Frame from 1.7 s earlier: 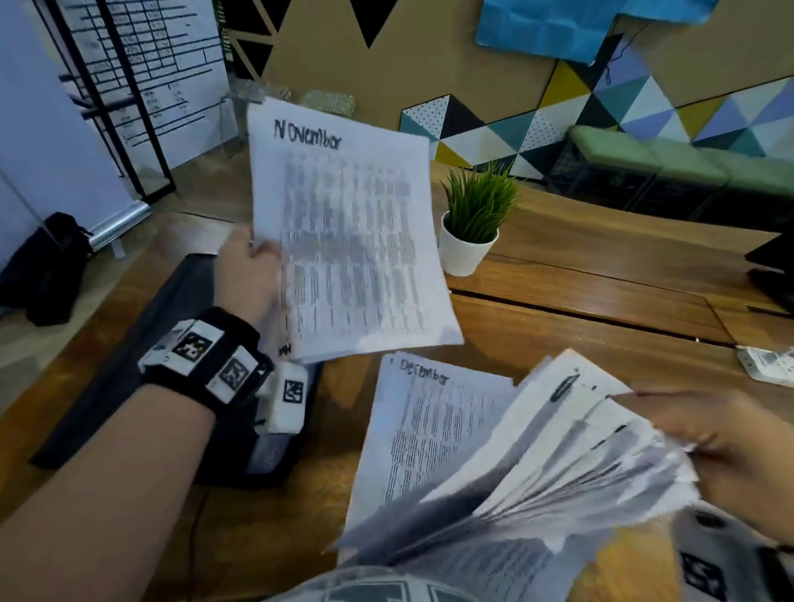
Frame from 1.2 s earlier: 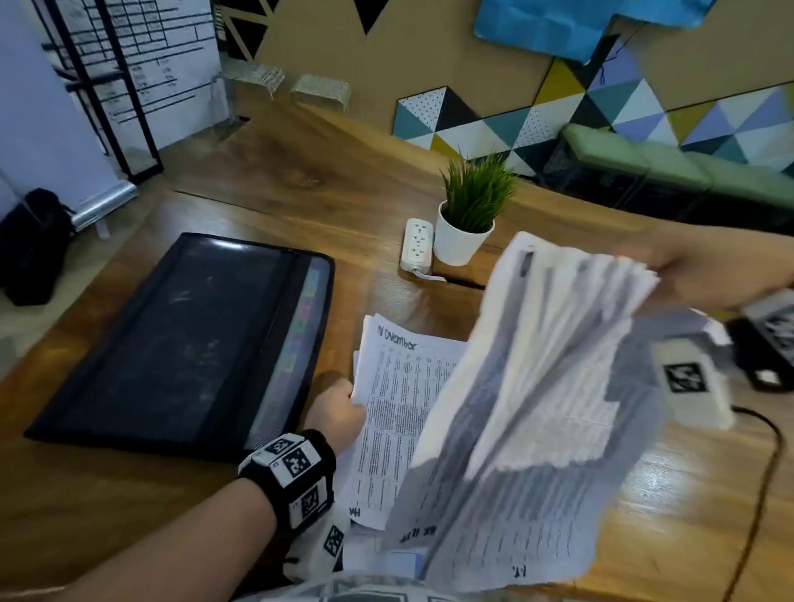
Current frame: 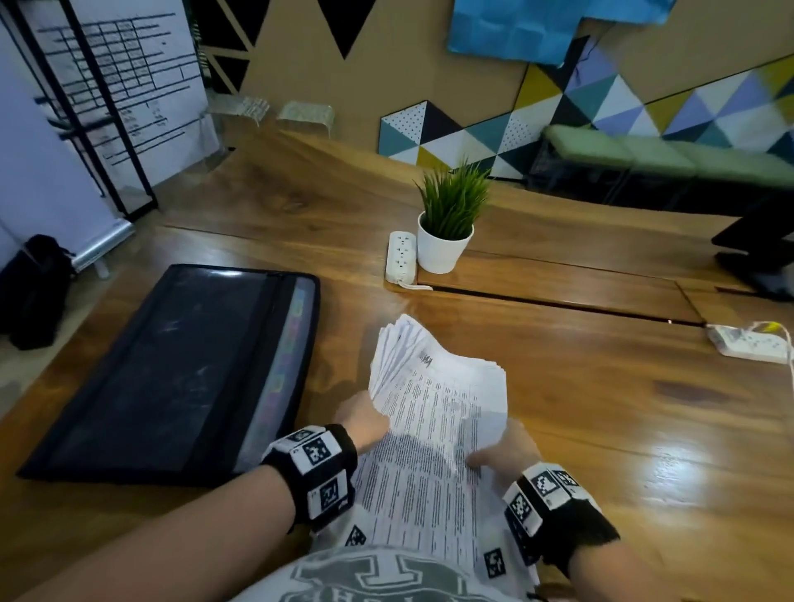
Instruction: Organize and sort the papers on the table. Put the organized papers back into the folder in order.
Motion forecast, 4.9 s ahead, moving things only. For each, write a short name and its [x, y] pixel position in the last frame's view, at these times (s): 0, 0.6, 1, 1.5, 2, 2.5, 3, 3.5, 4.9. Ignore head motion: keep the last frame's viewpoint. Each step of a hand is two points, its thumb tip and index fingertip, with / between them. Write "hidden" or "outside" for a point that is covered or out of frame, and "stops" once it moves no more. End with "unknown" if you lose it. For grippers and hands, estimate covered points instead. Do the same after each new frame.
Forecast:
thick stack of printed papers: [434, 441] [458, 236] [436, 314] [423, 317] [430, 314] [437, 322] [448, 314] [450, 314] [402, 396]
left hand: [382, 417]/[384, 421] [381, 236]/[371, 206] [377, 284]/[374, 274] [352, 264]/[360, 259] [364, 250]/[358, 236] [360, 268]/[365, 272] [364, 232]/[386, 207] [379, 306]/[374, 288] [301, 376]/[266, 358]
right hand: [454, 468]/[490, 442] [491, 292]/[491, 273] [467, 306]/[479, 288] [505, 285]/[504, 245] [473, 315]/[481, 291] [459, 352]/[463, 346] [483, 335]/[484, 331] [495, 331]/[492, 325] [466, 443]/[512, 423]

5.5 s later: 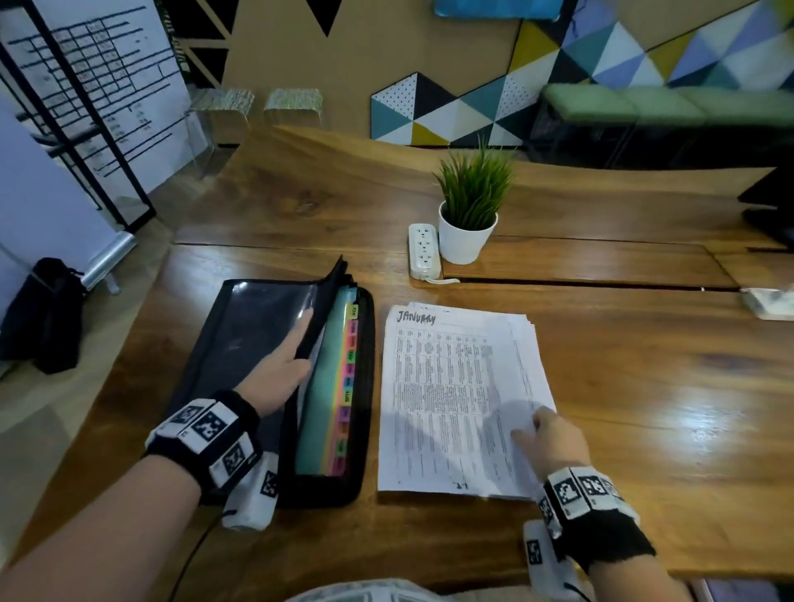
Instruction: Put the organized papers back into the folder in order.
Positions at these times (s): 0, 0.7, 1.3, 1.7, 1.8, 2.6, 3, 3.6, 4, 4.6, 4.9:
black accordion folder: [279, 379] [260, 380] [264, 375] [243, 380] [239, 380] [208, 390] [194, 393] [151, 401] [145, 398] [173, 375] [253, 375]
January sheets: [462, 400] [471, 400] [491, 403] [519, 386] [516, 374] [399, 327] [364, 358] [354, 353] [331, 384] [342, 377] [342, 377]
left hand: [316, 366]/[321, 308] [303, 365]/[329, 337] [299, 366]/[328, 328] [283, 370]/[316, 324] [287, 367]/[318, 324] [311, 361]/[335, 324] [313, 355]/[340, 317] [309, 338]/[334, 300] [296, 342]/[320, 300] [313, 335]/[337, 301] [338, 344]/[351, 306]
right hand: [516, 432]/[527, 429] [520, 435]/[538, 429] [557, 435]/[585, 395] [570, 418]/[578, 409] [566, 395]/[562, 389] [452, 323]/[435, 320] [387, 368]/[387, 380] [351, 364]/[359, 369] [319, 384]/[335, 405] [415, 379]/[413, 378] [511, 427]/[562, 413]

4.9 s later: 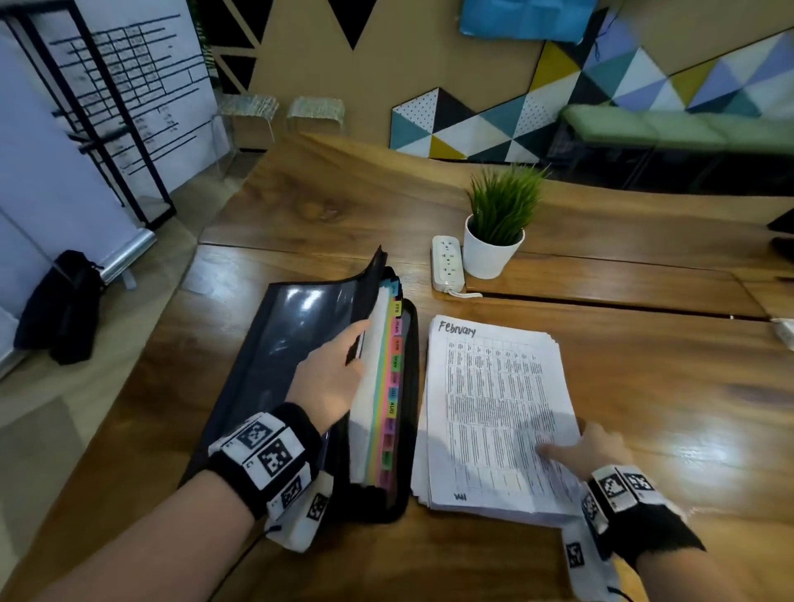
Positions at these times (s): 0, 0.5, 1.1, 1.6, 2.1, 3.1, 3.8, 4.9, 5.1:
black accordion folder: [316, 385] [331, 384] [305, 392] [296, 394] [333, 379] [333, 372] [328, 370] [310, 383] [312, 381]
February sheets: [501, 416] [547, 419] [521, 425] [517, 429] [503, 428] [505, 430] [536, 407] [411, 334] [382, 355]
left hand: [367, 354]/[382, 315] [348, 369]/[375, 335] [386, 413]/[397, 340] [372, 412]/[398, 345] [348, 366]/[358, 286] [347, 346]/[336, 274] [342, 351]/[332, 269] [338, 361]/[348, 276] [334, 361]/[346, 274]
right hand: [535, 448]/[586, 437] [605, 439]/[605, 442] [558, 464]/[567, 446] [570, 469]/[561, 452] [536, 457]/[562, 450] [550, 463]/[580, 416] [587, 420]/[584, 418] [459, 322]/[458, 314] [411, 353]/[409, 339]

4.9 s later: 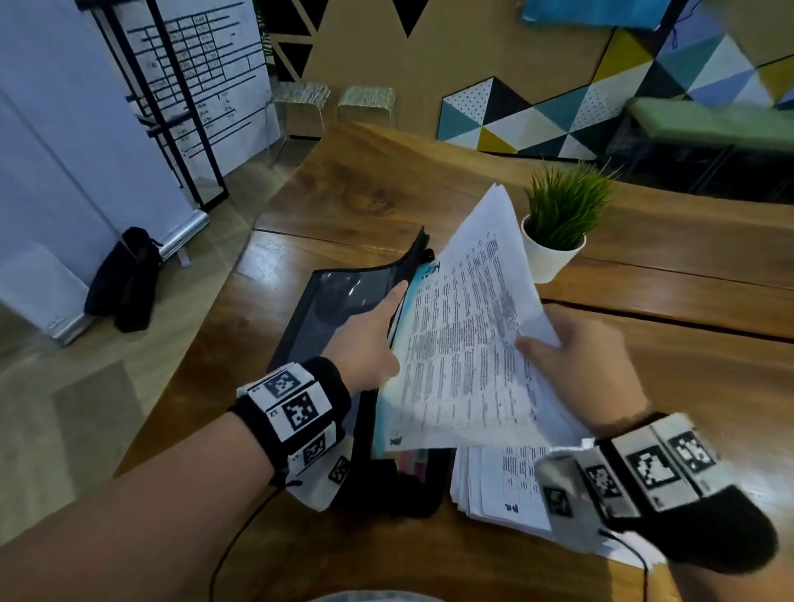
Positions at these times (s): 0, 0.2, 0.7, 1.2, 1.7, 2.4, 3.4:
black accordion folder: [360, 379] [362, 376] [370, 381] [369, 377] [389, 346] [415, 339] [330, 333]
February sheets: [471, 341] [436, 358] [402, 369] [378, 365] hidden hidden hidden
March sheets: [527, 484] [527, 484] [527, 484] [527, 484] [564, 443] [565, 446] [569, 449]
left hand: [388, 359]/[404, 273] [384, 359]/[402, 272] [390, 365]/[401, 272] [368, 354]/[369, 256] [330, 318]/[320, 211] [350, 309]/[397, 275] [297, 309]/[315, 264]
right hand: [520, 332]/[518, 322] [463, 358]/[462, 343] [395, 371]/[412, 398] [552, 432]/[578, 423] [589, 491]/[651, 479] [618, 473]/[627, 475] [623, 480]/[637, 480]

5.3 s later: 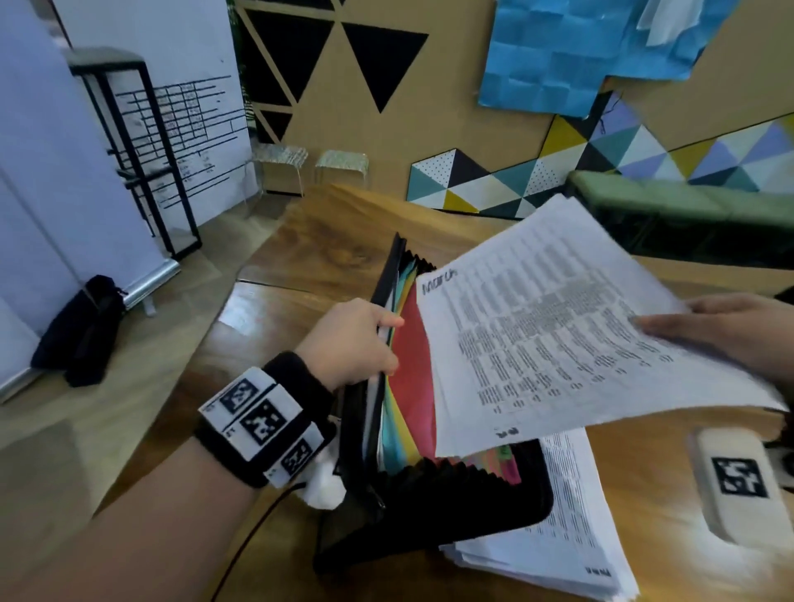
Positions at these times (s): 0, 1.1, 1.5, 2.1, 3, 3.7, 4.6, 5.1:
black accordion folder: [422, 428] [415, 420] [412, 416] [413, 411] [409, 389] [425, 395] [412, 388] [419, 392]
March sheets: [564, 335] [426, 389] [406, 385] [398, 370] [366, 378] hidden hidden hidden
April sheets: [561, 524] [561, 524] [561, 524] [561, 524] [561, 524] [586, 488] [757, 542] outside
left hand: [394, 364]/[408, 316] [388, 375]/[408, 314] [379, 374]/[396, 308] [373, 372]/[386, 308] [346, 362]/[404, 316] [419, 370]/[362, 376] [371, 373]/[394, 323] [376, 373]/[394, 338]
right hand: [685, 383]/[677, 384] [423, 385]/[440, 401] [417, 399]/[437, 405] [435, 354]/[435, 350] [570, 524]/[608, 512] [594, 519]/[610, 521] [610, 517]/[613, 524] [599, 527]/[594, 533]

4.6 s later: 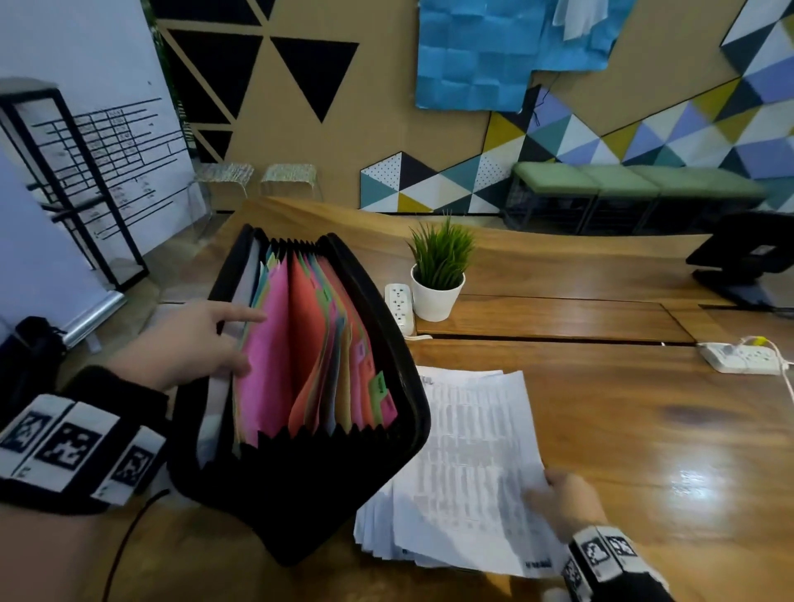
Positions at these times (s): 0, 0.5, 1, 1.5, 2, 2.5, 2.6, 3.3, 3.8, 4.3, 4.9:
black accordion folder: [298, 385] [308, 388] [315, 384] [302, 391] [303, 389] [314, 390] [315, 390] [332, 393] [334, 411] [322, 428] [320, 422]
April sheets: [474, 472] [477, 495] [489, 487] [520, 501] [508, 495] [515, 487] [528, 482] [494, 231] [240, 214] [116, 263] [18, 303]
left hand: [250, 374]/[275, 323] [257, 374]/[276, 337] [271, 367]/[283, 329] [254, 371]/[272, 333] [259, 370]/[273, 329] [267, 372]/[284, 328] [263, 374]/[286, 331] [285, 365]/[288, 331] [296, 336]/[263, 347] [306, 343]/[268, 349] [259, 331]/[260, 342]
right hand: [526, 486]/[531, 492] [515, 497]/[512, 504] [524, 478]/[519, 463] [558, 480]/[549, 488] [566, 480]/[563, 477] [554, 495]/[560, 482] [564, 484]/[561, 472] [574, 259]/[557, 237] [352, 198]/[348, 200] [290, 227]/[298, 241] [341, 285]/[337, 298]

